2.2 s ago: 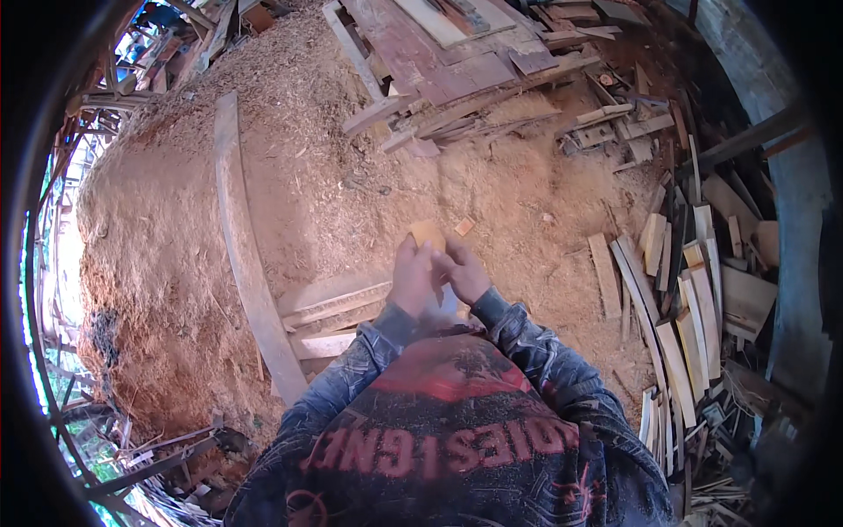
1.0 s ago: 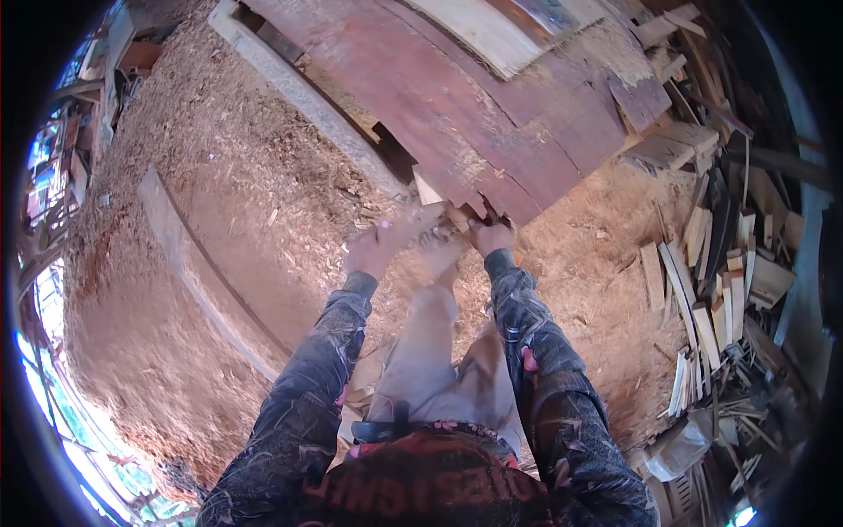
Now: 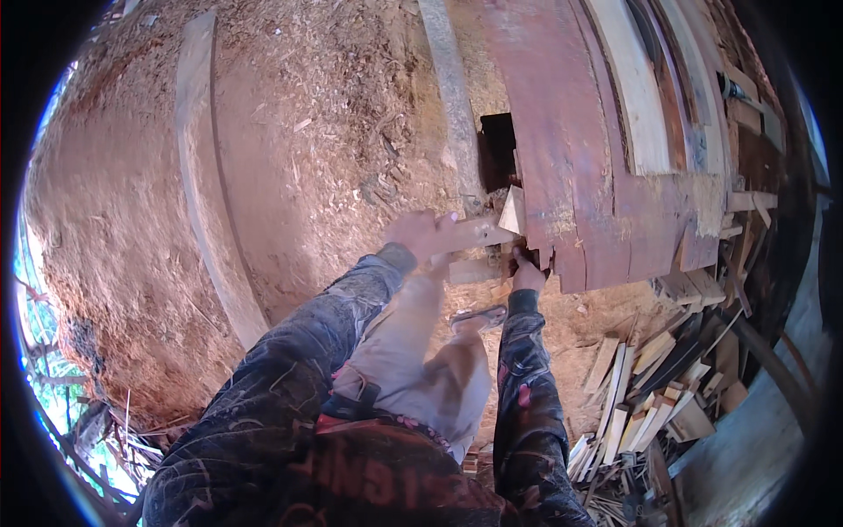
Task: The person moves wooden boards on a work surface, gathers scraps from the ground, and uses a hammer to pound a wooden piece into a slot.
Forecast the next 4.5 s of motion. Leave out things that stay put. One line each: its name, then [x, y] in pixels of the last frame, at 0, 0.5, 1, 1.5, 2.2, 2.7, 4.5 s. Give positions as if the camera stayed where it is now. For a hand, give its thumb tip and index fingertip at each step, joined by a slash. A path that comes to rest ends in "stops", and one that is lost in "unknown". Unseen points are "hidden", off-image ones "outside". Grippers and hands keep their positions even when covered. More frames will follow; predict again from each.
left hand: [452, 219]/[428, 225] [488, 208]/[483, 197] [490, 215]/[491, 210] [494, 213]/[491, 209] [480, 264]/[492, 210] [475, 254]/[493, 210] [387, 215]/[366, 204]
right hand: [521, 244]/[528, 247] [520, 249]/[526, 249] [524, 255]/[537, 246] [529, 251]/[534, 253] [525, 253]/[527, 252] [522, 251]/[521, 255] [740, 289]/[742, 293]

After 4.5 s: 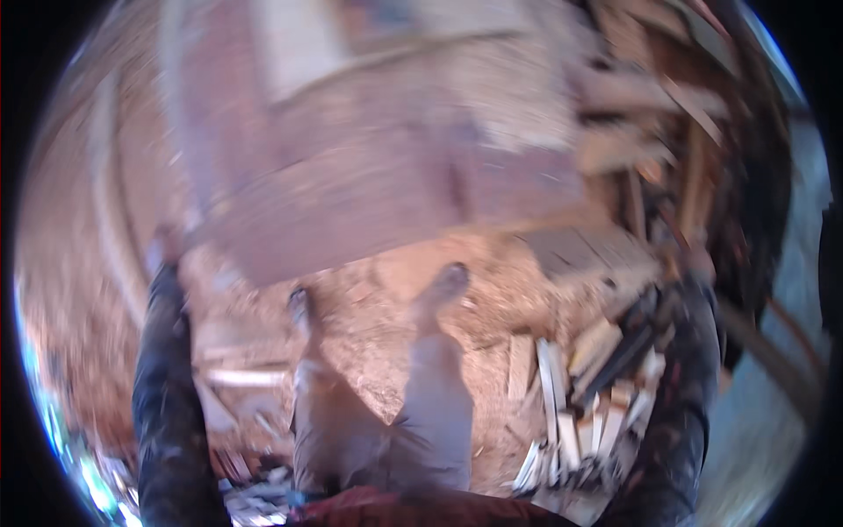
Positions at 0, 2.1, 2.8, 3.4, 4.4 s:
claw hammer with wooden handle: hidden [173, 209] [177, 227] [179, 211] [336, 450]
left hand: [184, 234]/[170, 227] [170, 226]/[178, 232] [167, 227]/[176, 230] [166, 225]/[176, 228] [180, 215]/[187, 226]
right hand: [684, 248]/[689, 253] [166, 264]/[194, 287] [164, 276]/[196, 296] [172, 258]/[204, 277] [328, 470]/[323, 481]

